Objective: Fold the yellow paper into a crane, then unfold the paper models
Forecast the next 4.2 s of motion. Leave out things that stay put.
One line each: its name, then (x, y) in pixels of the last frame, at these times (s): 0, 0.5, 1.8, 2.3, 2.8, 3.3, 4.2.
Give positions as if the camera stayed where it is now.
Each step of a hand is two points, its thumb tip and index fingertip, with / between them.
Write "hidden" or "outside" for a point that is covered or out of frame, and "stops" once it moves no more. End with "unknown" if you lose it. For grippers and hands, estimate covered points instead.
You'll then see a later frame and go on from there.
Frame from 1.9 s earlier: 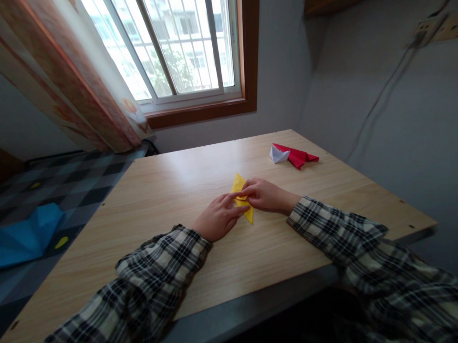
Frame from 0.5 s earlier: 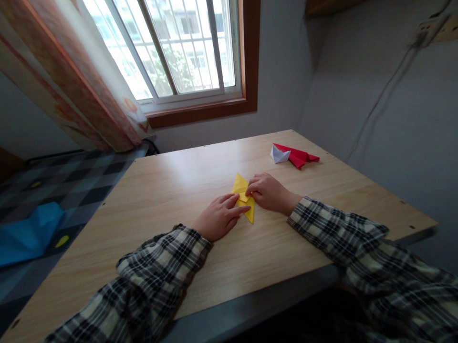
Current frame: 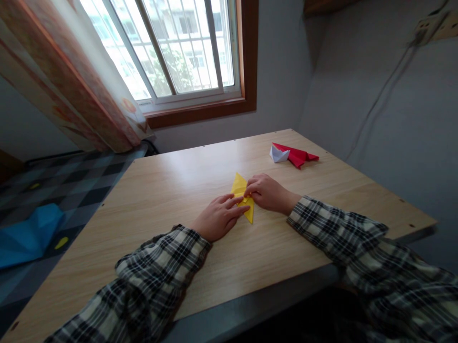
left hand: (239, 215)/(250, 210) (238, 215)/(248, 210) (237, 214)/(247, 206) (235, 211)/(239, 194) (230, 199)/(232, 188) (235, 204)/(236, 195) (236, 207)/(239, 197)
right hand: (251, 192)/(244, 199) (252, 193)/(246, 202) (243, 185)/(248, 192) (245, 190)/(248, 194) (246, 191)/(248, 194) (249, 188)/(251, 192) (249, 188)/(252, 192)

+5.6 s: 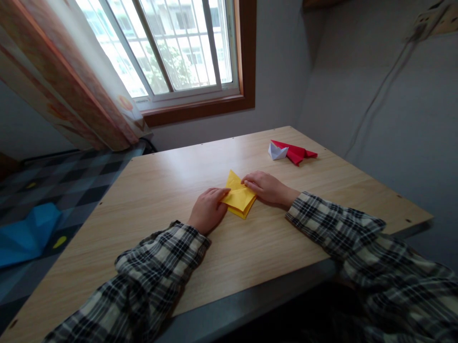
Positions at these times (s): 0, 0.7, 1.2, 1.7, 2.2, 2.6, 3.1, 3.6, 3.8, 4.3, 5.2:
left hand: (223, 202)/(231, 193) (221, 194)/(226, 189) (219, 188)/(224, 185) (223, 189)/(230, 183) (229, 196)/(232, 186) (232, 199)/(233, 188) (229, 199)/(231, 187) (225, 200)/(229, 194) (225, 200)/(231, 192) stops
right hand: (245, 183)/(243, 187) (244, 193)/(243, 193) (248, 186)/(251, 193) (250, 183)/(246, 189) (249, 185)/(245, 191) (246, 187)/(244, 193) (246, 188)/(244, 194) (249, 185)/(248, 192) (245, 184)/(249, 192) (247, 189)/(242, 189) (244, 190)/(241, 189)

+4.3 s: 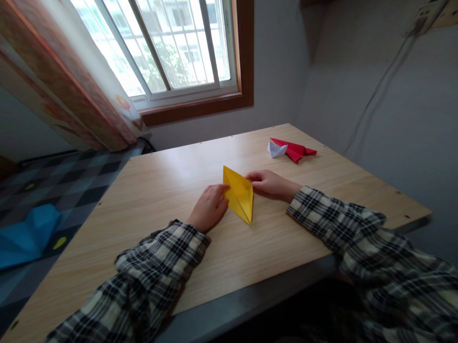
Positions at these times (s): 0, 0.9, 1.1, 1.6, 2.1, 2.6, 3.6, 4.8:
yellow origami paper: (238, 193) (237, 195) (238, 196) (238, 203) (238, 206) (238, 204) (242, 205) (245, 209)
left hand: (225, 199)/(230, 190) (226, 200)/(230, 189) (226, 200)/(231, 188) (228, 199)/(233, 184) (226, 197)/(233, 181) (228, 197)/(232, 178) (238, 209)/(246, 204) (241, 214)/(251, 210)
right hand: (246, 187)/(241, 187) (243, 188)/(240, 187) (243, 188)/(239, 186) (243, 191)/(243, 195) (241, 194)/(244, 199) (242, 192)/(245, 197) (247, 188)/(244, 189) (248, 187)/(239, 188)

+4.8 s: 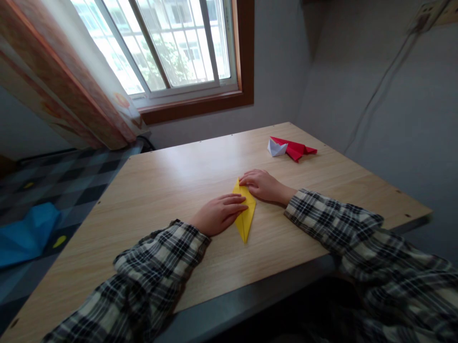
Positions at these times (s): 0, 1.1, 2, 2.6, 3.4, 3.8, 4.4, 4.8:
yellow origami paper: (244, 208) (247, 210) (233, 194) (232, 193) (232, 193) (235, 194) (240, 195) (235, 192)
left hand: (240, 213)/(250, 209) (242, 212)/(247, 205) (236, 205)/(233, 193) (233, 203)/(231, 193) (237, 207)/(231, 190) (238, 210)/(237, 193) (236, 210)/(246, 210) (235, 204)/(232, 204)
right hand: (247, 186)/(238, 187) (244, 186)/(242, 185) (240, 199)/(234, 182) (244, 214)/(229, 187) (241, 194)/(236, 184) (242, 190)/(237, 182) (248, 183)/(240, 185) (249, 185)/(241, 188)

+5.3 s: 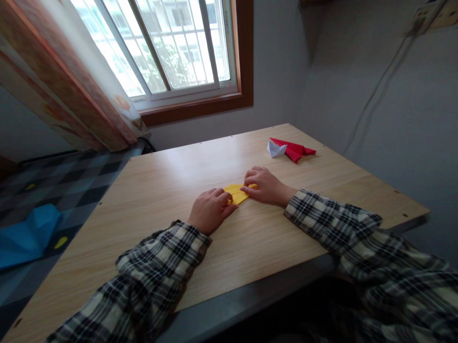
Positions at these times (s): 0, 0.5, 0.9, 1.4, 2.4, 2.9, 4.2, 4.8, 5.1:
left hand: (236, 205)/(229, 204) (235, 203)/(230, 204) (229, 198)/(230, 195) (228, 198)/(231, 195) (228, 202)/(234, 202) (227, 203)/(234, 203) (234, 205)/(240, 203) stops
right hand: (241, 188)/(246, 192) (240, 198)/(243, 199) (241, 194)/(244, 196) (241, 194)/(247, 195) (245, 194)/(245, 193) (238, 195)/(243, 191) (241, 190)/(236, 189) (245, 189)/(239, 193) (246, 189)/(240, 196)

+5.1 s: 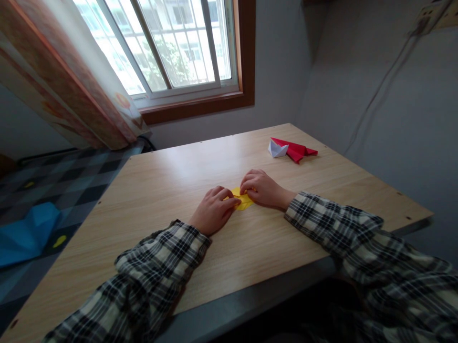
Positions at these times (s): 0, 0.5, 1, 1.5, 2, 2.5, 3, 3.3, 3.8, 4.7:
left hand: (236, 206)/(241, 204) (237, 206)/(241, 205) (235, 205)/(238, 204) (236, 205)/(237, 205) (235, 205)/(236, 207) (235, 204)/(235, 206) (234, 202)/(234, 204) (235, 201)/(236, 199) (234, 201)/(234, 195) (235, 200)/(231, 200)
right hand: (247, 189)/(241, 196) (247, 189)/(241, 197) (248, 189)/(241, 196) (247, 193)/(241, 197) (243, 202)/(240, 198) (242, 201)/(245, 200) (242, 196)/(242, 198) (241, 195)/(242, 197) (240, 193)/(239, 196) (238, 198)/(241, 199)

